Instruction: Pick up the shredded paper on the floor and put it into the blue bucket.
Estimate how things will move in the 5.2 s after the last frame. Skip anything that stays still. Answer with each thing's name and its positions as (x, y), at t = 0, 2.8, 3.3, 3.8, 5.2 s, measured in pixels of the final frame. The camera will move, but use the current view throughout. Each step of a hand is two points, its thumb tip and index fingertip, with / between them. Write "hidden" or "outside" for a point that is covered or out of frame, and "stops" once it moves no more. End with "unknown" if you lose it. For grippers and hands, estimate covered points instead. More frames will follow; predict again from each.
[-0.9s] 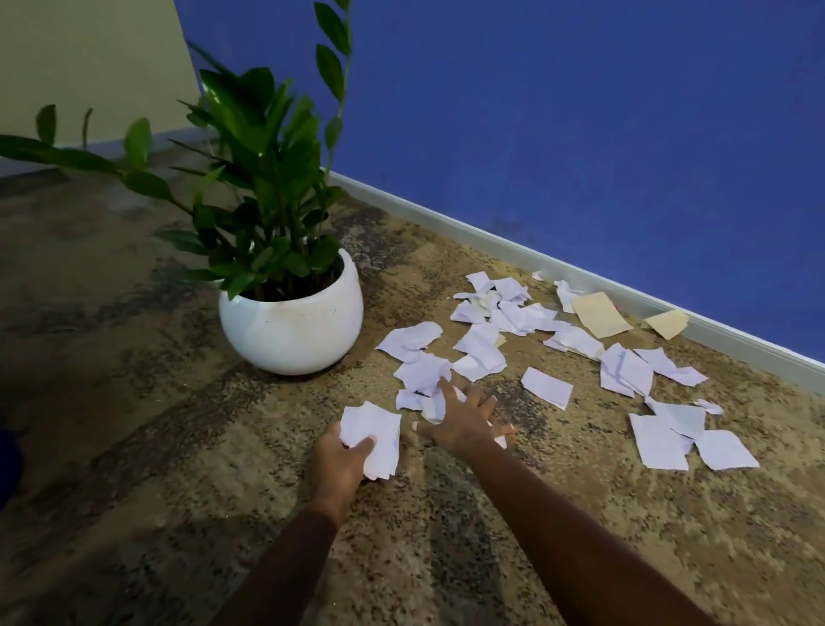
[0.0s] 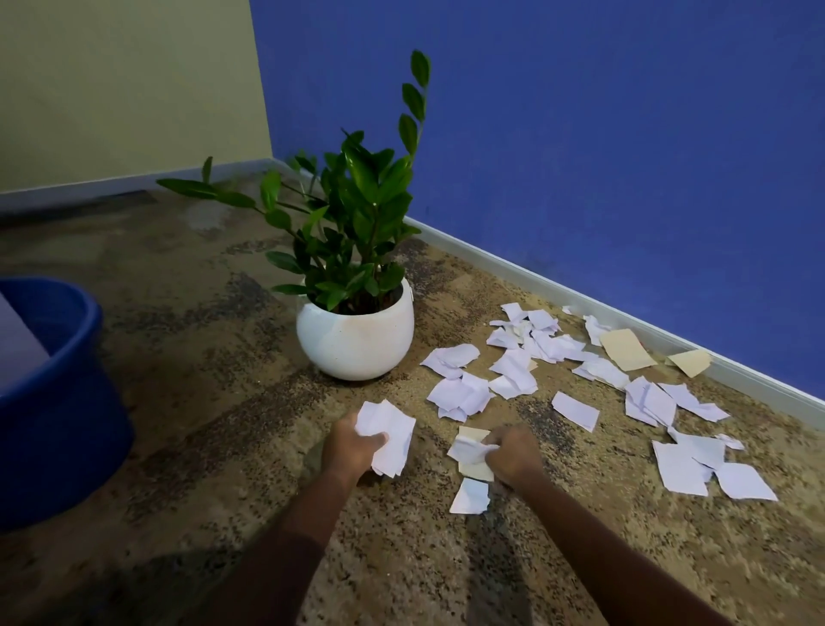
small bunch of white paper scraps: hidden hidden (448, 443) (463, 438) (597, 466)
right hand: (492, 453)/(487, 439) (141, 322)/(122, 327) (454, 387)/(446, 392) (448, 389)/(474, 364) (699, 447)/(748, 439)

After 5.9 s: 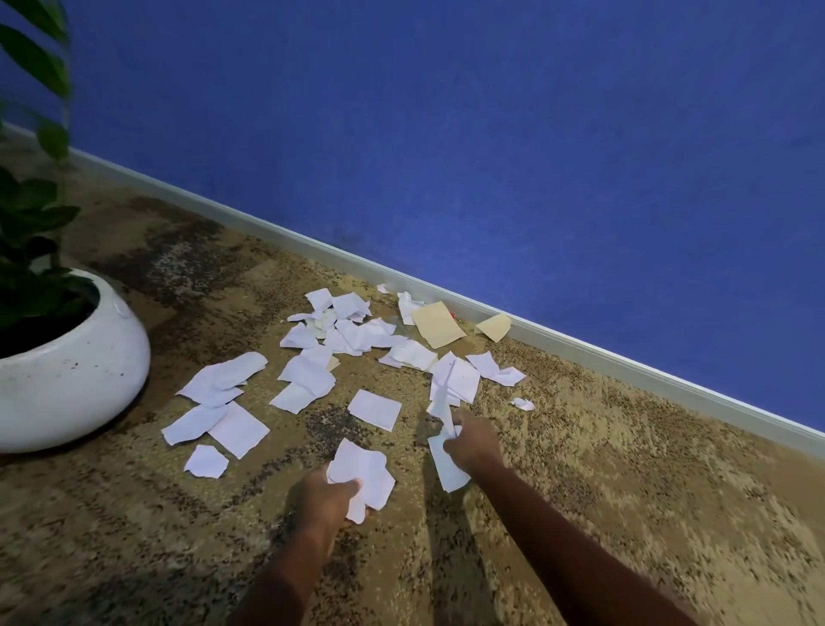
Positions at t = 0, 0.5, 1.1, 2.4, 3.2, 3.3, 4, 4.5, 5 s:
small bunch of white paper scraps: (361, 476) (290, 445) (20, 404) hidden hidden hidden hidden hidden hidden
bunch of large white paper scraps: (446, 441) (338, 412) (79, 400) hidden hidden hidden hidden hidden hidden
bunch of torn white paper: (222, 378) (222, 378) (222, 378) (222, 378) (222, 378) (222, 378) (222, 379) (287, 344) (299, 378)
few white paper scraps: (219, 427) (219, 427) (219, 427) (219, 427) (219, 427) (219, 427) (219, 427) (232, 426) (236, 426)
left hand: (359, 487)/(341, 479) (285, 446)/(273, 436) (78, 378)/(95, 379) unknown
right hand: (449, 438)/(452, 423) (329, 399)/(351, 373) (56, 410)/(134, 376) outside (186, 459)/(190, 451) (227, 454)/(227, 443) (195, 410)/(212, 367) (283, 344)/(302, 335) (287, 386)/(319, 369)

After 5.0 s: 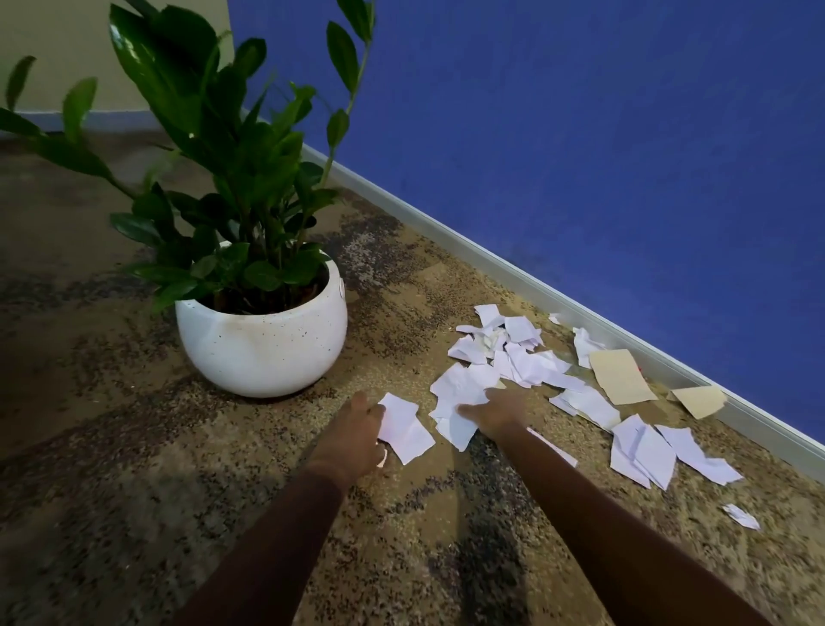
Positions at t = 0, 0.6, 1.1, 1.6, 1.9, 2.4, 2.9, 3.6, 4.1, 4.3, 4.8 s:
bunch of torn white paper: (462, 394) (446, 393) (374, 389) (213, 358) outside outside hidden hidden hidden hidden hidden
few white paper scraps: (404, 427) (380, 421) (350, 406) (206, 390) outside outside hidden hidden hidden hidden hidden
small square white paper scrap: hidden hidden hidden hidden (201, 459) (201, 459) (201, 459) (244, 453) outside outside hidden
left hand: (386, 439)/(382, 400) (361, 421)/(358, 427) (357, 407)/(360, 408) (203, 356)/(235, 353) outside unknown
right hand: (455, 400)/(483, 390) (437, 404)/(438, 399) (366, 395)/(362, 397) (203, 371)/(201, 362) outside/(2, 323) outside (36, 390)/(13, 377) (353, 446)/(353, 435) (324, 451)/(328, 430) (315, 461)/(326, 435) (319, 481)/(326, 445)

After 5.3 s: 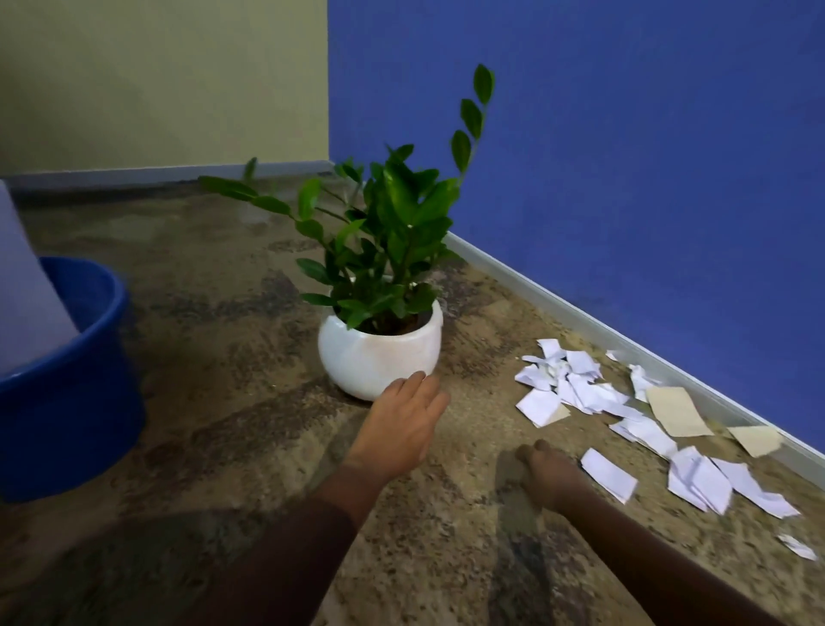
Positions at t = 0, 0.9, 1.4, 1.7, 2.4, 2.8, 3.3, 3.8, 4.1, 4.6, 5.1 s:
rectangular white paper scrap: (608, 475) (593, 455) (604, 485) (605, 507) (626, 507) (606, 497) (494, 445) (273, 391) (133, 342) hidden hidden
bunch of folded white paper scraps: (705, 480) (705, 480) (705, 480) (706, 479) (651, 468) (582, 442) (486, 382) (259, 334) (126, 288) (18, 315) (29, 353)
left hand: (423, 437)/(438, 406) (577, 457)/(551, 448) (596, 477)/(582, 468) (595, 501)/(586, 489) (612, 495)/(602, 463) (596, 448)/(582, 440) (482, 394)/(457, 375) (188, 288)/(175, 316) (21, 342)/outside (53, 367)/outside (289, 384)/(262, 317)
right hand: (519, 475)/(513, 448) (606, 459)/(601, 447) (652, 484)/(641, 486) (695, 503)/(742, 466) (650, 479)/(645, 472) (592, 452)/(588, 446) (479, 394)/(485, 402) (250, 345)/(283, 332) (122, 307)/(165, 298) (23, 276)/(70, 281) (273, 331)/(253, 345)

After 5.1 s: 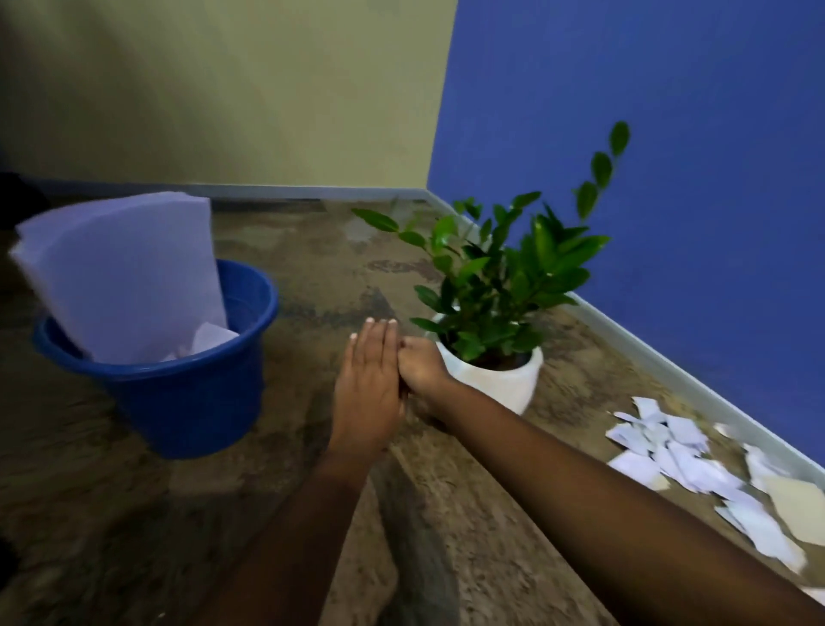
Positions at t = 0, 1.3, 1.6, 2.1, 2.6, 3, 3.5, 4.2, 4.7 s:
square white paper scrap: hidden (804, 610) outside (764, 569) (726, 546) (722, 541) (676, 526) (646, 513) (563, 431)
small tan paper piece: outside outside outside outside outside (816, 544) (789, 554) (718, 578) (630, 508)
large tan paper piece: (799, 509) (799, 509) (799, 509) (799, 509) (799, 509) (787, 503) (745, 511) (677, 526) (593, 454)
left hand: (400, 401)/(384, 336) outside/(789, 613) (784, 606)/(781, 603) (748, 572)/(753, 559) (725, 561)/(726, 539) (730, 563)/(720, 530) (669, 541)/(673, 521) (664, 523)/(647, 511) (587, 457)/(593, 449)
right hand: (390, 350)/(371, 360) outside/(798, 573) outside/(811, 625) outside outside (804, 508)/(818, 526) (760, 521)/(763, 510) (688, 534)/(690, 529) (595, 458)/(584, 460)

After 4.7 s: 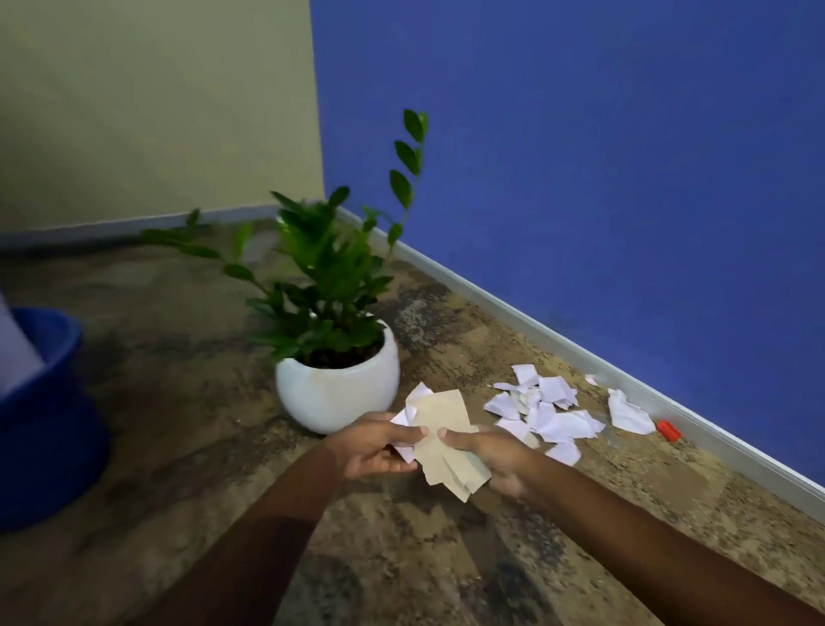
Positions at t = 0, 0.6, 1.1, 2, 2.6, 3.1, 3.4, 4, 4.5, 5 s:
square white paper scrap: (410, 416) (110, 336) outside hidden hidden hidden hidden hidden hidden hidden
small tan paper piece: (467, 476) (145, 417) outside hidden hidden hidden hidden hidden hidden hidden
large tan paper piece: (442, 431) (138, 361) outside hidden hidden hidden hidden hidden hidden hidden
crumpled white paper scraps: (567, 425) (567, 425) (567, 425) (567, 425) (567, 425) (554, 428) (552, 435) (514, 463) (447, 467) (436, 472)
left hand: (426, 436)/(431, 427) (156, 390)/(167, 376) outside (279, 391)/(289, 372) (449, 445)/(450, 407) (489, 497)/(470, 434) (486, 490)/(467, 433) (519, 448)/(510, 448) (449, 470)/(443, 445) (442, 479)/(438, 454)
right hand: (438, 435)/(432, 439) (160, 368)/(182, 372) outside/(46, 346) (298, 407)/(275, 407) (497, 444)/(493, 431) (540, 468)/(546, 397) (540, 468)/(548, 414) (519, 485)/(517, 479) (512, 428)/(523, 412) (483, 450)/(510, 432)

